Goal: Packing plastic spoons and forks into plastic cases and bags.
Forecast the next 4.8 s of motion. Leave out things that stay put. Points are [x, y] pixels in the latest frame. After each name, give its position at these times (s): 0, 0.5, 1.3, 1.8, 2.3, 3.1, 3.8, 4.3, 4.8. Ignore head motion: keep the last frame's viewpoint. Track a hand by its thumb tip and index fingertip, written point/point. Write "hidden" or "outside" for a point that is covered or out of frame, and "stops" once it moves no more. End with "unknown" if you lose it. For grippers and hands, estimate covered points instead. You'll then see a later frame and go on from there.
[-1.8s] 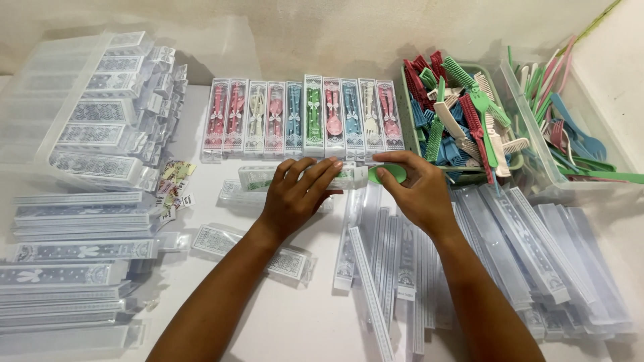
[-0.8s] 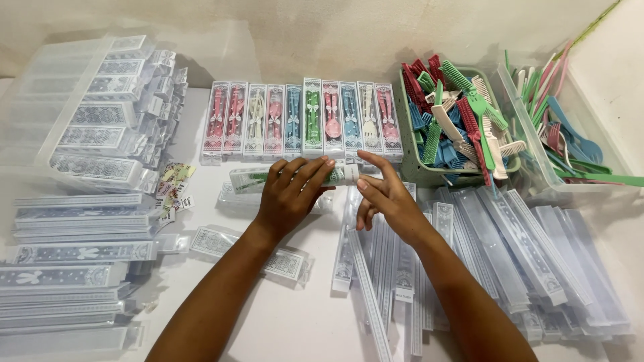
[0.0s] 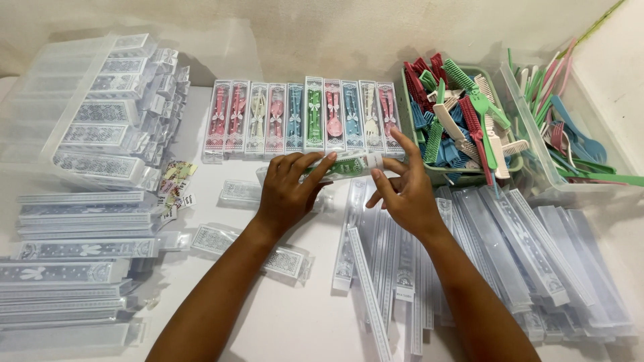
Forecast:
green plastic spoon: [327, 168] [328, 169] [332, 179] [345, 170] [338, 169] [347, 165] [375, 148] [386, 155] [330, 170]
left hand: [330, 182]/[334, 155] [329, 180]/[332, 157] [325, 182]/[341, 169] [313, 170]/[328, 156] [323, 179]/[329, 157] [316, 173]/[326, 154] [316, 171]/[322, 148] [319, 173]/[325, 151] [328, 183]/[332, 157]
right hand: [371, 177]/[392, 132] [389, 168]/[400, 138] [382, 185]/[383, 153] [388, 173]/[398, 150] [380, 170]/[389, 155] [388, 168]/[397, 153] [421, 146]/[426, 140] [428, 145]/[432, 137] [379, 168]/[385, 148]

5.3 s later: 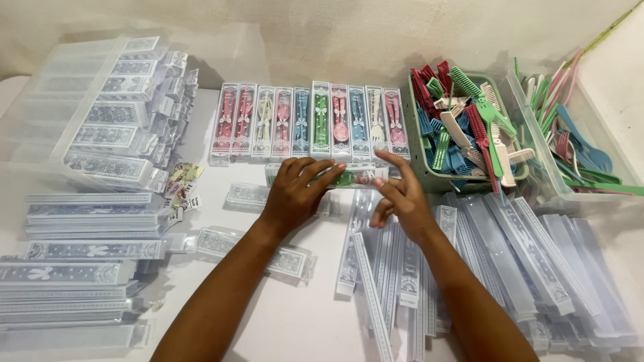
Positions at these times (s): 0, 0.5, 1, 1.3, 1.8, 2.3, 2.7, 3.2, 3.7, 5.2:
thin green plastic chopstick: hidden hidden hidden hidden hidden hidden [551, 91] [499, 99] [427, 173] [400, 171]
right hand: [378, 182]/[379, 155] [383, 170]/[396, 151] [570, 84]/[572, 86] [529, 118]/[547, 112] [540, 122]/[549, 128] [542, 122]/[558, 123] [545, 108]/[554, 106] [497, 102]/[494, 91] [446, 181]/[431, 168] [404, 164]/[410, 155]

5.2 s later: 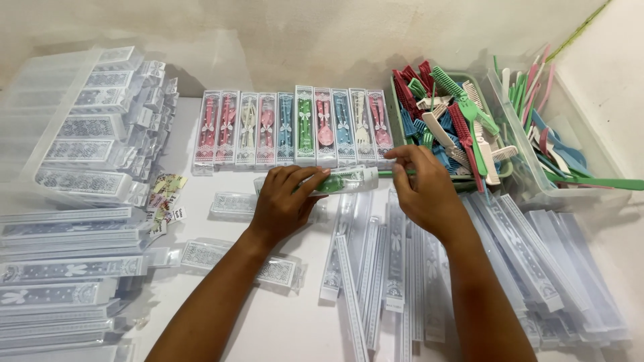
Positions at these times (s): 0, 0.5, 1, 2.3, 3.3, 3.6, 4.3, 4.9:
thin green plastic chopstick: [387, 173] [335, 168] [318, 173] hidden hidden hidden hidden hidden
thin green plastic chopstick: hidden hidden hidden hidden hidden [533, 92] [481, 128] [427, 149]
right hand: [390, 167]/[396, 158] [384, 161]/[388, 153] [382, 164]/[385, 138] [542, 96]/[531, 86] [515, 115]/[518, 109] [526, 103]/[537, 103] [503, 120]/[567, 97] [446, 145]/[486, 123]

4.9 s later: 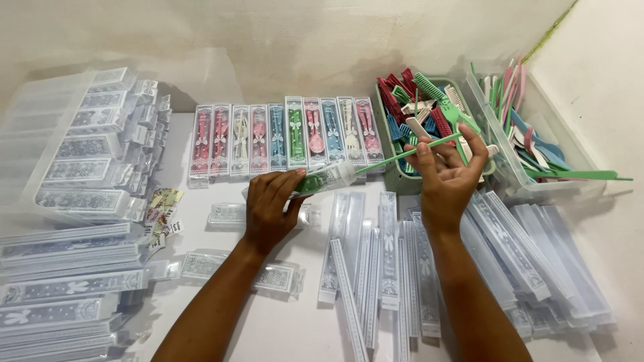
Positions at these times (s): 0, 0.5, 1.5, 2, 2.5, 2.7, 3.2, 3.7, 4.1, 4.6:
clear patterned case with green cutlery: [299, 185] [300, 186] [303, 190] [302, 188] [299, 189] [306, 191] [325, 173] [319, 193] [324, 200] [319, 187]
green plastic spoon: [293, 188] [293, 189] [296, 192] [295, 191] [297, 192] [300, 193] [320, 174] [314, 197] [319, 202] [317, 188]
thin green plastic chopstick: [408, 153] [380, 166] [310, 185] hidden hidden hidden hidden hidden hidden hidden
left hand: [306, 191]/[301, 172] [307, 191]/[305, 173] [311, 198]/[312, 178] [310, 194]/[310, 177] [312, 196]/[312, 178] [313, 197]/[314, 180] [293, 192]/[293, 157] [307, 223]/[306, 190] [303, 217]/[304, 192] [279, 194]/[274, 172]
right hand: [424, 148]/[461, 126] [401, 158]/[420, 138] [362, 186]/[354, 193] [367, 182]/[368, 173] [358, 185]/[363, 164] [358, 196]/[351, 181] [383, 176]/[375, 164] [374, 168]/[363, 156] [349, 197]/[351, 176] [362, 186]/[361, 176]

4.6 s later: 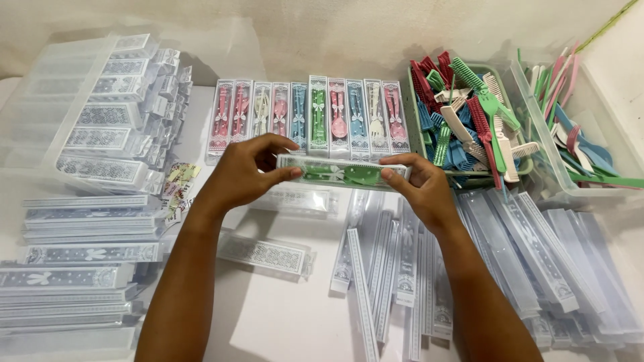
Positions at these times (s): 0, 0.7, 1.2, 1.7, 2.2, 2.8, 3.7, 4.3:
clear patterned case with green cutlery: [341, 173] [317, 158] [310, 139] [297, 120] [298, 112] stops
green plastic spoon: [339, 174] [315, 153] [308, 138] [297, 119] stops
clear patterned plastic case: [282, 200] [282, 200] [282, 200] [282, 200] [282, 200] [289, 185] [323, 176] [308, 181]
flat folded clear plastic case: [362, 295] [362, 295] [362, 295] [362, 295] [330, 300] [349, 219] [381, 225] [381, 225]
left hand: [299, 177]/[295, 153] [353, 211]/[330, 166] [315, 182]/[312, 166] [293, 157]/[297, 146] [305, 165]/[303, 149] [295, 201]/[299, 174] [330, 188]/[332, 159] [337, 194]/[338, 165]
right hand: [385, 175]/[384, 164] [354, 196]/[352, 189] [336, 210]/[324, 177] [353, 196]/[340, 184] [367, 246]/[318, 250] [386, 200]/[370, 184] [381, 178]/[375, 164] [379, 184]/[367, 182]

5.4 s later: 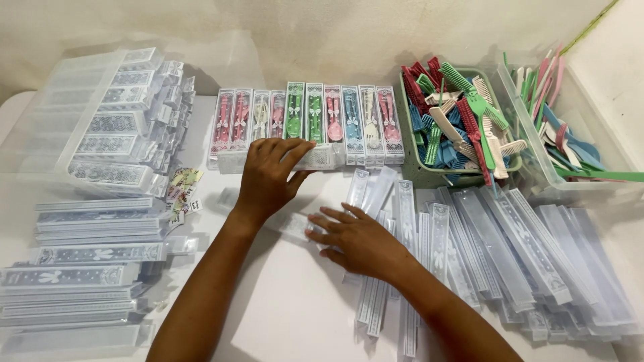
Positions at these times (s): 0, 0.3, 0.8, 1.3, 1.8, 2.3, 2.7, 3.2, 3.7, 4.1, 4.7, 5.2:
clear patterned plastic case: [279, 159] [290, 171] [292, 178] [291, 177] [296, 178] [297, 179] [295, 180] stops
clear patterned plastic case: [294, 225] [306, 197] [291, 191] stops
green plastic spoon: hidden hidden hidden hidden hidden [531, 91] [558, 81] [403, 168] [397, 189] [392, 190] [368, 179] [326, 182]
left hand: [312, 171]/[310, 142] [319, 179]/[316, 154] [326, 182]/[321, 161] [324, 178]/[317, 155] [327, 180]/[321, 158] [326, 182]/[320, 159] [325, 184]/[320, 159] [326, 185]/[318, 162] [328, 190]/[323, 167] stops
right hand: [323, 258]/[305, 238] [329, 228]/[331, 201] [354, 187]/[353, 174] [396, 159]/[394, 146] [539, 106]/[530, 100] [528, 107]/[537, 103] [558, 75]/[572, 70] [400, 163]/[390, 148] [391, 193]/[384, 180] [404, 196]/[380, 183] [391, 177]/[406, 173] [372, 184]/[373, 177]

